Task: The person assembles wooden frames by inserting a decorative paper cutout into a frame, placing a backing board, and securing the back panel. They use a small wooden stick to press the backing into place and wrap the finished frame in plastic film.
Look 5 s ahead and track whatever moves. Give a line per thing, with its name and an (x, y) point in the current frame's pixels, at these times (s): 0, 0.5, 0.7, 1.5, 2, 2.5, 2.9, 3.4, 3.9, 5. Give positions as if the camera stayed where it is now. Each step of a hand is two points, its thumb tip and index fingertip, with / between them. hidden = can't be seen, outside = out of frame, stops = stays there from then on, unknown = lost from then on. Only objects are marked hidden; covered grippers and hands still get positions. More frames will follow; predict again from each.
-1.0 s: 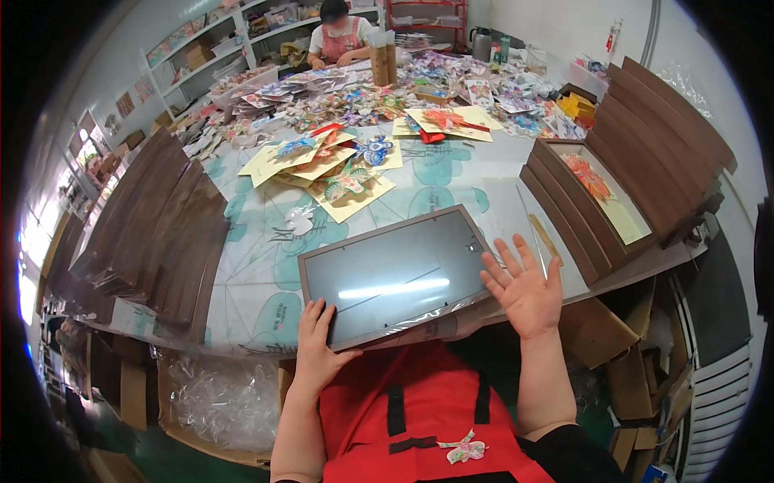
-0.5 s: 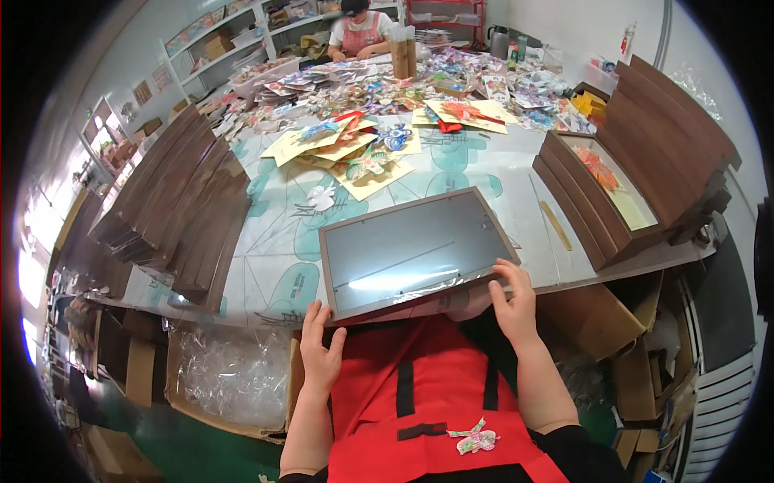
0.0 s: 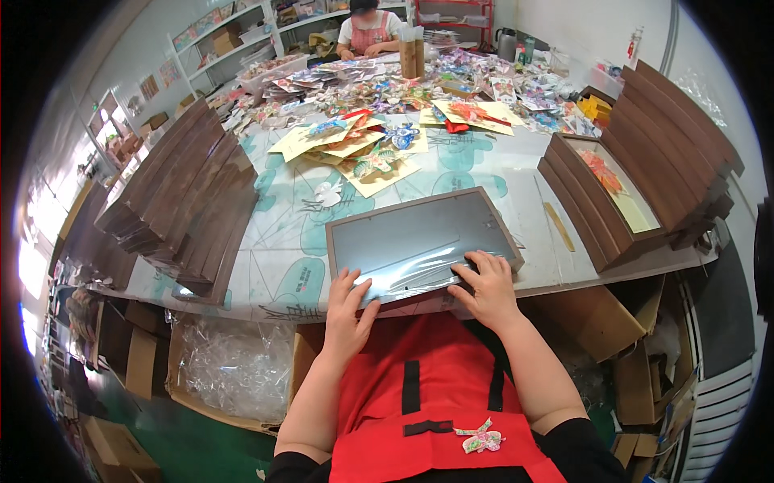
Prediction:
brown wooden frame with black backing: (422, 248) (413, 245) (413, 244) (409, 245) (403, 266) (398, 292) (395, 288) (406, 276) (403, 276) (412, 268)
clear plastic film wrap: (420, 261) (409, 252) (409, 251) (408, 251) (373, 243) (369, 245) (347, 244) (374, 275) (371, 287) (358, 284)
left hand: (376, 304)/(370, 283) (444, 288)/(445, 261) (446, 290)/(448, 260) (443, 256)/(452, 241) (335, 234)/(336, 219) (341, 235)/(324, 219) (323, 254)/(319, 256) (397, 348)/(394, 319) (399, 353)/(379, 350) (346, 271)/(342, 271)
right hand: (451, 290)/(457, 268) (453, 287)/(454, 262) (490, 261)/(496, 239) (467, 253)/(484, 215) (456, 262)/(462, 235) (454, 263)/(458, 238) (457, 259)/(459, 236) (471, 251)/(474, 231) (472, 249)/(474, 230) (470, 259)/(480, 229)

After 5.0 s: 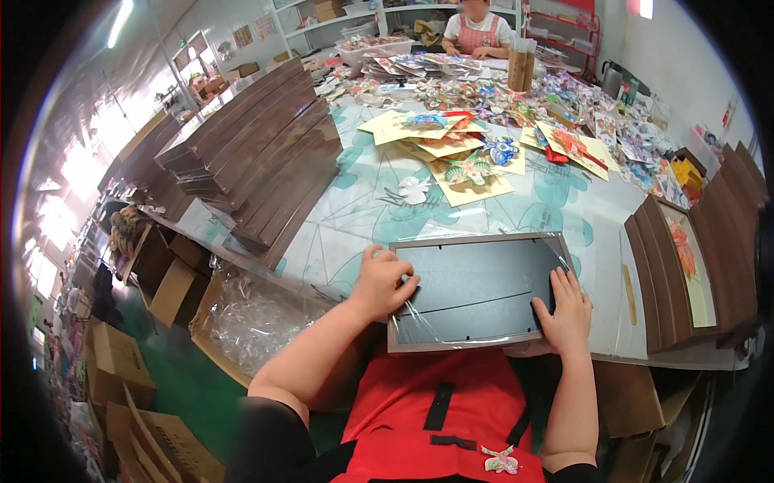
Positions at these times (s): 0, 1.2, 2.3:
brown wooden frame with black backing: (478, 292) (482, 283) (589, 213)
clear plastic film wrap: (421, 296) (420, 348) (554, 223)
left hand: (413, 279)/(409, 278) (379, 407)/(376, 401) (588, 298)/(602, 289)
right hand: (538, 303)/(557, 274) (543, 299)/(561, 278) (586, 312)/(624, 266)

